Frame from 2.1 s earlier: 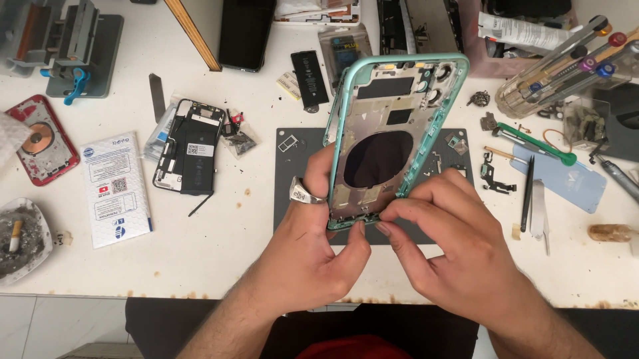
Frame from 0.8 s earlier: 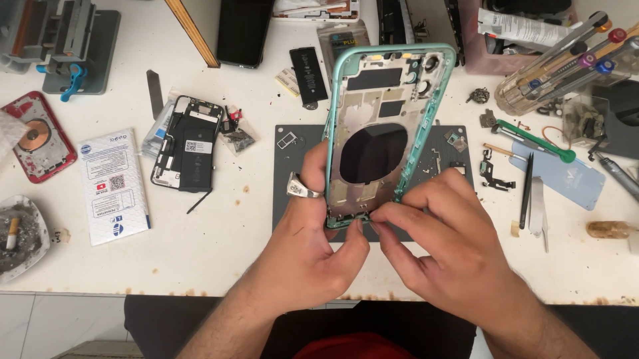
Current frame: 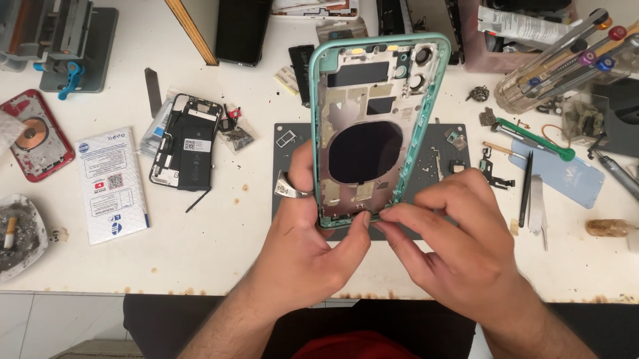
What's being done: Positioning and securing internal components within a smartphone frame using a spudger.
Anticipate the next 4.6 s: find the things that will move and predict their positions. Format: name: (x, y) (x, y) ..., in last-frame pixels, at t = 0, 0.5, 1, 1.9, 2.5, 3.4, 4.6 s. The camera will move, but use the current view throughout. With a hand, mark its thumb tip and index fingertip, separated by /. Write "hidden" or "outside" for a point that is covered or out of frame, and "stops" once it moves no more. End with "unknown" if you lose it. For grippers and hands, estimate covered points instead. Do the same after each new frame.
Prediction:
empty mint green phone housing: (370, 134) (375, 139) (373, 134) (364, 132) (383, 138) (393, 141) (375, 151)
small black phone component: (374, 216) (368, 217) (369, 216) (369, 219) (374, 223) hidden (381, 234)
left hand: (367, 214)/(349, 148) (357, 220)/(343, 137) (362, 219)/(342, 136) (359, 220)/(339, 136) (349, 237)/(353, 135) (386, 240)/(378, 130) (352, 234)/(379, 151)
right hand: (380, 221)/(391, 211) (384, 215)/(388, 210) (381, 220)/(383, 204) (380, 222)/(384, 211) (384, 226)/(383, 214) (381, 234)/(391, 226) (375, 240)/(387, 232)

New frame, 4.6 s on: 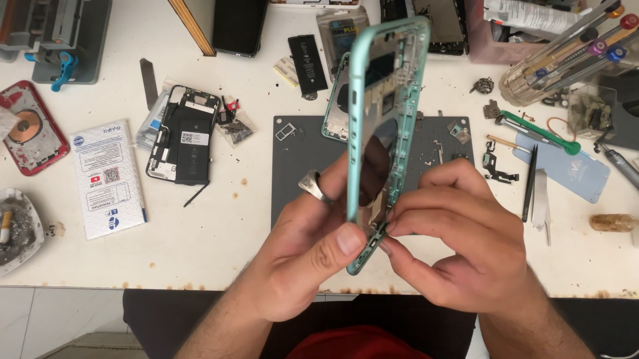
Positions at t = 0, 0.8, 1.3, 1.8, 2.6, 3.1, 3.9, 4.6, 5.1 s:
empty mint green phone housing: (379, 145) (482, 244) (492, 260) (479, 284) (459, 299) (326, 198) (327, 168) (340, 167) (434, 279)
small black phone component: (383, 230) hidden hidden hidden hidden hidden (420, 234) (418, 231) hidden
left hand: (354, 232)/(382, 145) (357, 327)/(433, 206) (377, 325)/(435, 210) (392, 346)/(416, 191) (410, 339)/(431, 220) (342, 299)/(359, 156) (317, 254)/(356, 168) (310, 262)/(368, 200) (351, 345)/(408, 225)
right hand: (377, 237)/(390, 229) (490, 233)/(465, 210) (389, 237)/(357, 213) (498, 261)/(439, 214) (412, 255)/(400, 220) (401, 231)/(395, 218) (424, 244)/(421, 226) (425, 241)/(422, 227) (440, 253)/(431, 240)

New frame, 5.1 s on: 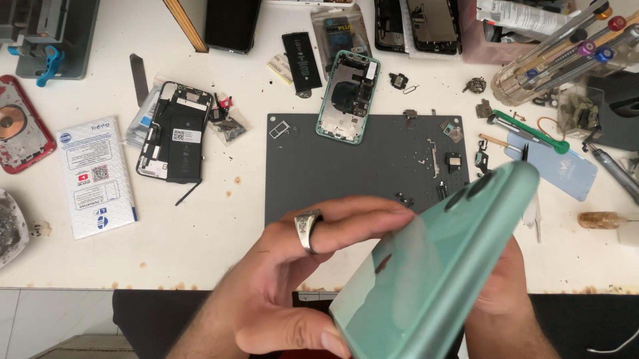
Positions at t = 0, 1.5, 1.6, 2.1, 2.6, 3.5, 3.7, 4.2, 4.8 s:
empty mint green phone housing: (434, 274) (365, 181) (365, 185) (420, 224) (406, 198) (362, 160) (358, 158) (362, 158) (346, 151)
small black phone component: hidden (412, 233) (413, 235) (411, 236) (410, 237) (408, 228) (407, 227) (390, 233) (389, 231)
left hand: (352, 341)/(406, 221) (314, 276)/(376, 222) (307, 276)/(364, 235) (317, 306)/(391, 215) (316, 289)/(384, 210) (313, 232)/(369, 192) (311, 228)/(371, 186) (385, 239)/(386, 194) (374, 223)/(375, 183)
right hand: (436, 250)/(427, 237) (414, 249)/(423, 230) (415, 251)/(424, 232) (422, 251)/(427, 230) (409, 249)/(417, 233) (408, 244)/(415, 227) (407, 241)/(415, 225) (394, 247)/(398, 229) (393, 243)/(397, 229)

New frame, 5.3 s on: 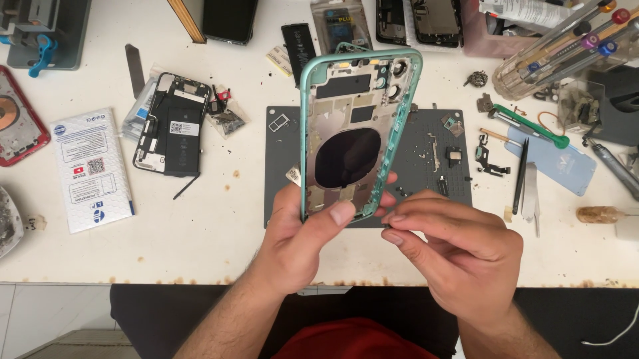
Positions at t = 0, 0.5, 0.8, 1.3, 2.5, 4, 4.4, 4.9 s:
empty mint green phone housing: (352, 140) (363, 138) (368, 137) (374, 141) (385, 143) (354, 122) (353, 122) (349, 120)
small black phone component: (387, 225) (373, 220) (363, 217) (361, 217) (364, 220) (344, 170) (343, 172) (342, 175)
left hand: (350, 205)/(375, 173) (346, 188)/(384, 170) (351, 191)/(393, 180) (352, 191)/(390, 176) (364, 191)/(395, 176) (319, 123)/(356, 122) (317, 122)/(353, 124) (308, 124)/(343, 123)
right hand: (385, 238)/(393, 223) (380, 220)/(375, 217) (374, 221)/(367, 213) (370, 221)/(364, 216) (371, 225)/(366, 220) (352, 173)/(349, 176) stops

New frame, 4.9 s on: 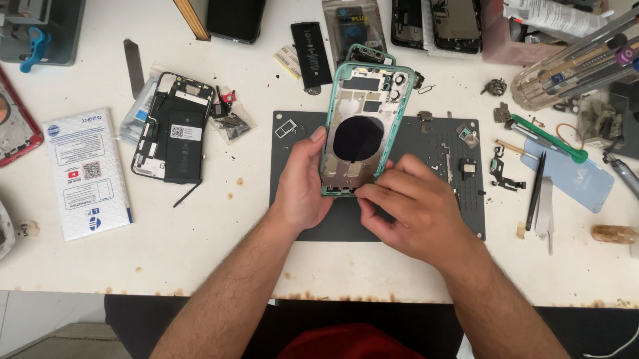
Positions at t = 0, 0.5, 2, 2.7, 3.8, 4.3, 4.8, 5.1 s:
empty mint green phone housing: (362, 131) (353, 122) (349, 117) (348, 118) (358, 122) (361, 128) (355, 124) (396, 128)
left hand: (319, 134)/(355, 133) (352, 190)/(377, 155) (361, 188)/(373, 141) (360, 188)/(373, 141) (360, 124)/(366, 141) (328, 140)/(359, 166) (320, 145)/(372, 120) (379, 195)/(385, 120)
right hand: (364, 193)/(360, 197) (366, 192)/(362, 191) (371, 184)/(369, 185) (369, 184)/(364, 188) (362, 187)/(356, 186) (360, 187)/(357, 191) (370, 186)/(367, 193) (378, 219)/(389, 207)

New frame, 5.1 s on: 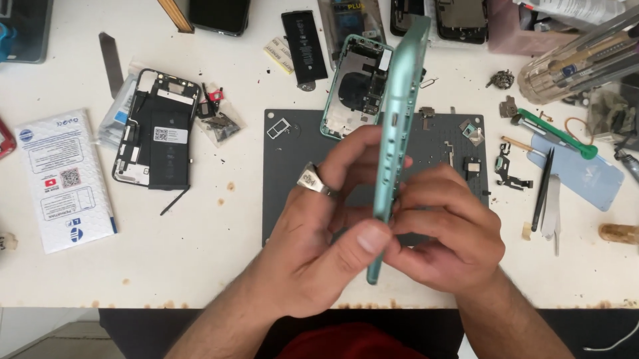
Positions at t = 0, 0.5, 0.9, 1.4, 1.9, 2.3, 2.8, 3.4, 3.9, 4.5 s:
empty mint green phone housing: (397, 145) (411, 147) (395, 150) (350, 110) (327, 105) (335, 111) (324, 110) (333, 106) outside hidden
small black phone component: hidden hidden hidden (358, 186) (348, 172) (351, 178) (344, 176) (349, 173) hidden hidden
left hand: (378, 229)/(384, 130) (401, 244)/(386, 135) (396, 226)/(384, 136) (310, 131)/(375, 123) (287, 122)/(330, 102) (298, 126)/(340, 102) (285, 124)/(328, 100) (291, 113)/(345, 94) (469, 71)/(516, 26) unknown
right hand: (377, 236)/(389, 223) (381, 246)/(383, 227) (372, 238)/(383, 227) (365, 193)/(365, 183) (359, 175)/(353, 169) (358, 178)/(357, 176) (347, 174)/(351, 171) (353, 169)/(355, 170) (424, 146)/(433, 131) (456, 232)/(470, 215)

